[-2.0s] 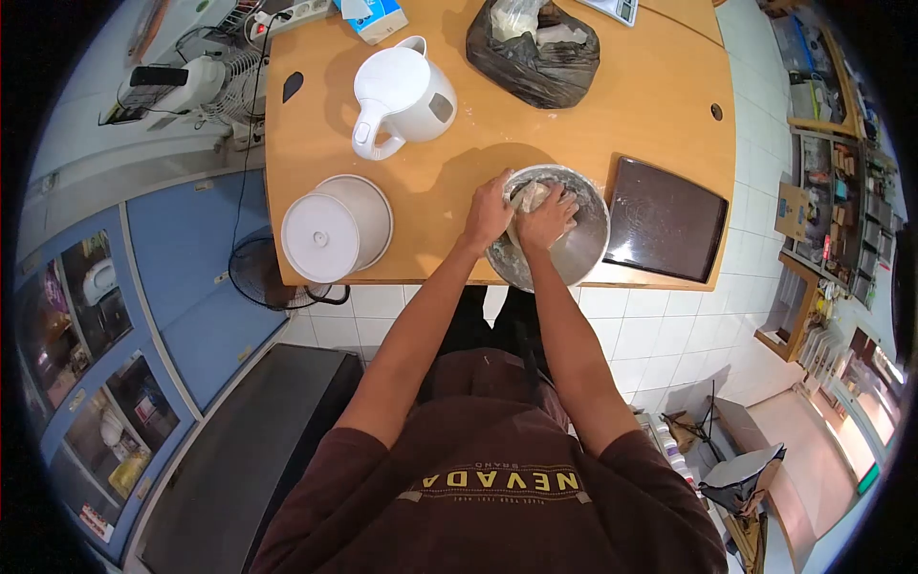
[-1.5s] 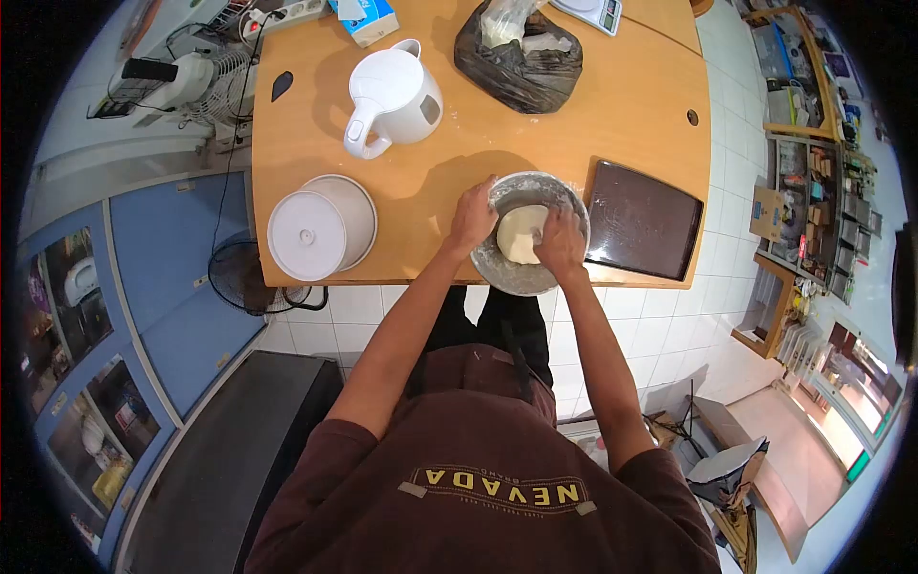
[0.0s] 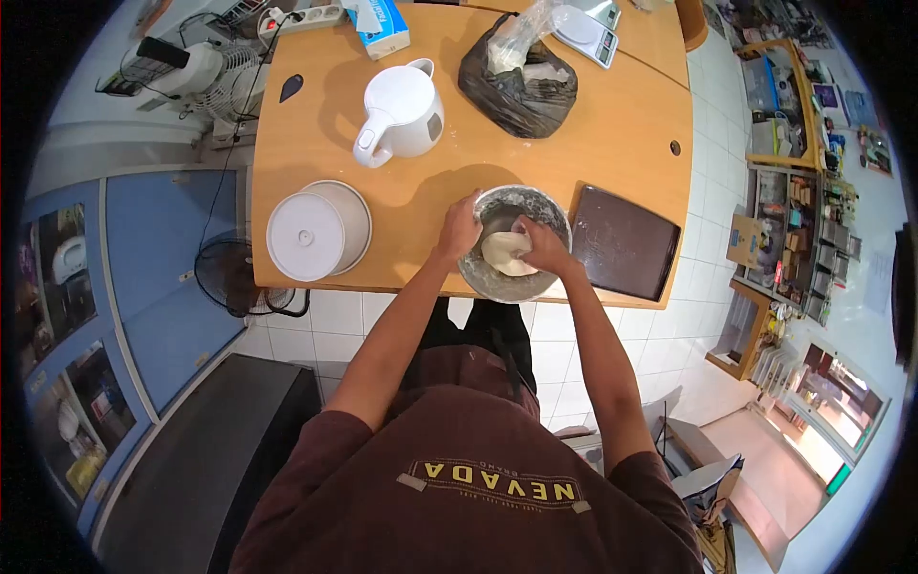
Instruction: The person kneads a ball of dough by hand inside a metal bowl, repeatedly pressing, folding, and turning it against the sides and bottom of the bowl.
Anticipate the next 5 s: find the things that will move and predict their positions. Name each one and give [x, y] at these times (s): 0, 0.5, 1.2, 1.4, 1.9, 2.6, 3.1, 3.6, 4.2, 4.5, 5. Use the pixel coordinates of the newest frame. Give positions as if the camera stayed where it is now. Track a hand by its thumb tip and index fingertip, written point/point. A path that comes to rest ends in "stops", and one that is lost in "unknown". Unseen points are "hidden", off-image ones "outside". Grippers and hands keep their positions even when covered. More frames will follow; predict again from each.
pale dough ball: [506, 253] [497, 231] [500, 223] [499, 224] [496, 246] [506, 230] [499, 242] [500, 252] [492, 233] [466, 227] [465, 228]
metal mixing bowl: [514, 243] [512, 241] [517, 235] [516, 237] [521, 240] [521, 239] [520, 240] [522, 245] [507, 233] [483, 225] [481, 228]
left hand: [474, 217]/[478, 191] [473, 222]/[474, 194] [472, 221]/[475, 194] [471, 223]/[472, 195] [477, 223]/[478, 196] [474, 228]/[478, 200] [475, 227]/[473, 201] [477, 225]/[478, 203] [456, 233]/[450, 206] [432, 224]/[422, 197] [433, 228]/[422, 199]
right hand: [518, 255]/[514, 225] [504, 247]/[519, 217] [477, 232]/[512, 204] [495, 236]/[514, 203] [471, 265]/[498, 230] [494, 229]/[503, 207] [493, 259]/[512, 228] [474, 253]/[499, 226] [494, 212]/[498, 201] [469, 252]/[493, 215] [481, 252]/[485, 212]

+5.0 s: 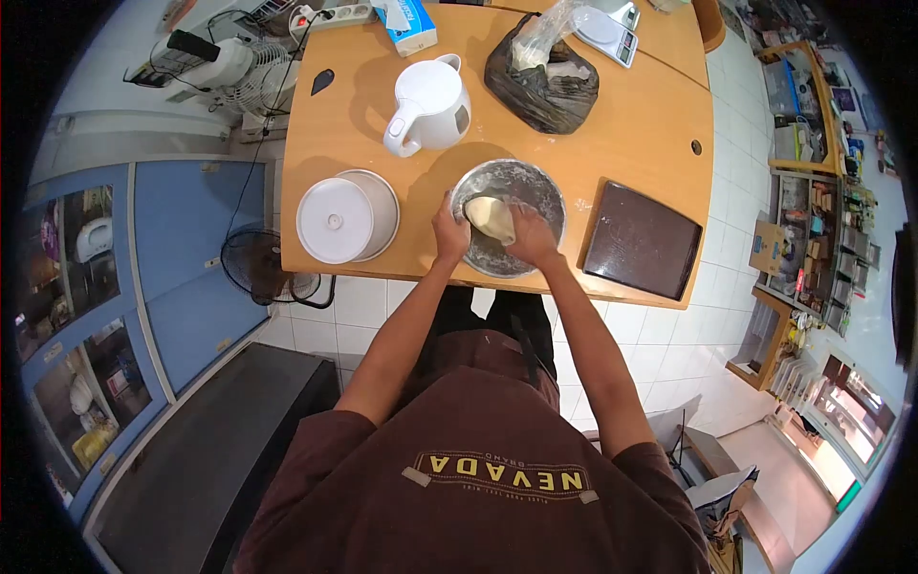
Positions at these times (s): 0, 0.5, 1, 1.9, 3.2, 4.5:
left hand: [459, 217]/[449, 189] [458, 218]/[448, 188] [459, 216]/[452, 187] [460, 216]/[448, 188] [461, 215]/[446, 188] [471, 208]/[466, 181]
right hand: [505, 242]/[510, 203] [512, 238]/[508, 202] [481, 250]/[495, 208] [512, 243]/[515, 201] [497, 239]/[505, 188] [501, 228]/[514, 205]

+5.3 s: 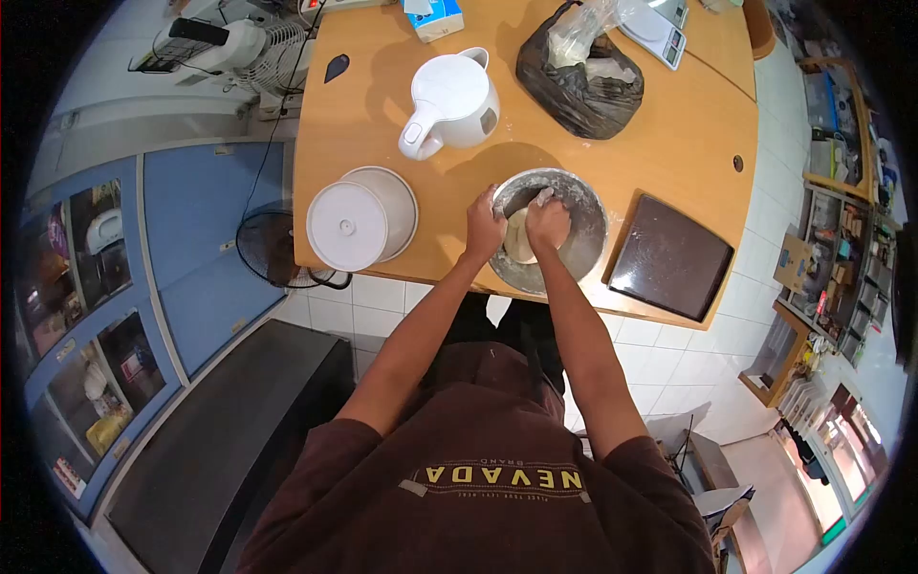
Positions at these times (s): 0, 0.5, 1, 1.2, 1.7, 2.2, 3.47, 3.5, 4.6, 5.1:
pale dough ball: [519, 235] [535, 258] [540, 257] [540, 258] [535, 246] [536, 241] [536, 249] [536, 249] [539, 249] [548, 264]
metal mixing bowl: [546, 231] [554, 244] [554, 245] [560, 241] [558, 248] [562, 246] [564, 252] stops
left hand: [497, 212]/[494, 185] [510, 223]/[509, 195] [510, 218]/[511, 192] [511, 221]/[511, 192] [520, 221]/[525, 196] [519, 221]/[522, 193] [524, 222]/[529, 195] [524, 222]/[528, 194] [530, 223]/[538, 200] [526, 226]/[529, 198]
right hand: [541, 196]/[544, 205] [544, 245]/[556, 232] [539, 275]/[557, 233] [542, 261]/[563, 232] [545, 230]/[555, 223] [559, 213]/[567, 209] [546, 222]/[553, 226] [547, 223]/[554, 226] [555, 222]/[558, 227] [563, 261]/[576, 260]

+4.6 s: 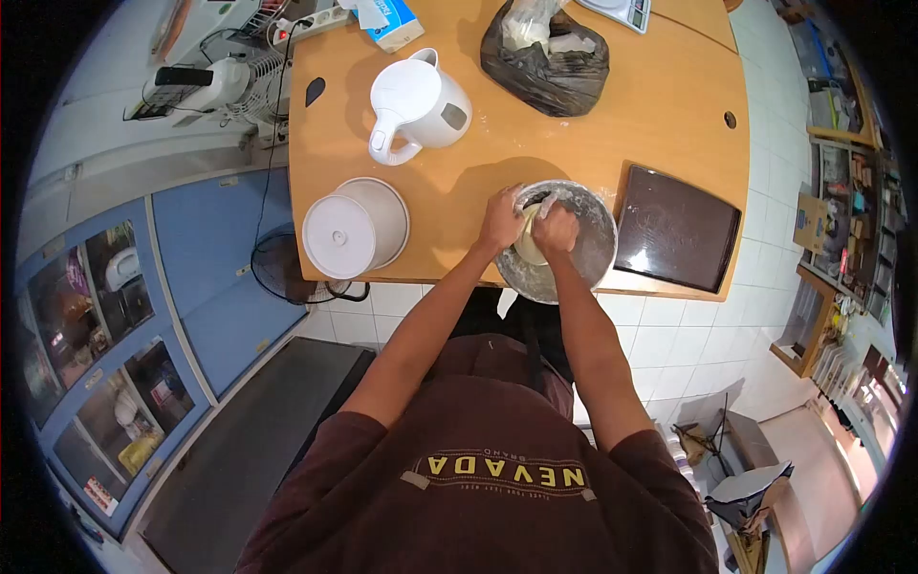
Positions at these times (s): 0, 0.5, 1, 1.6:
right hand: [542, 206]/[548, 210] [551, 243]/[567, 241] [529, 227]/[545, 215] [560, 211]/[571, 205]

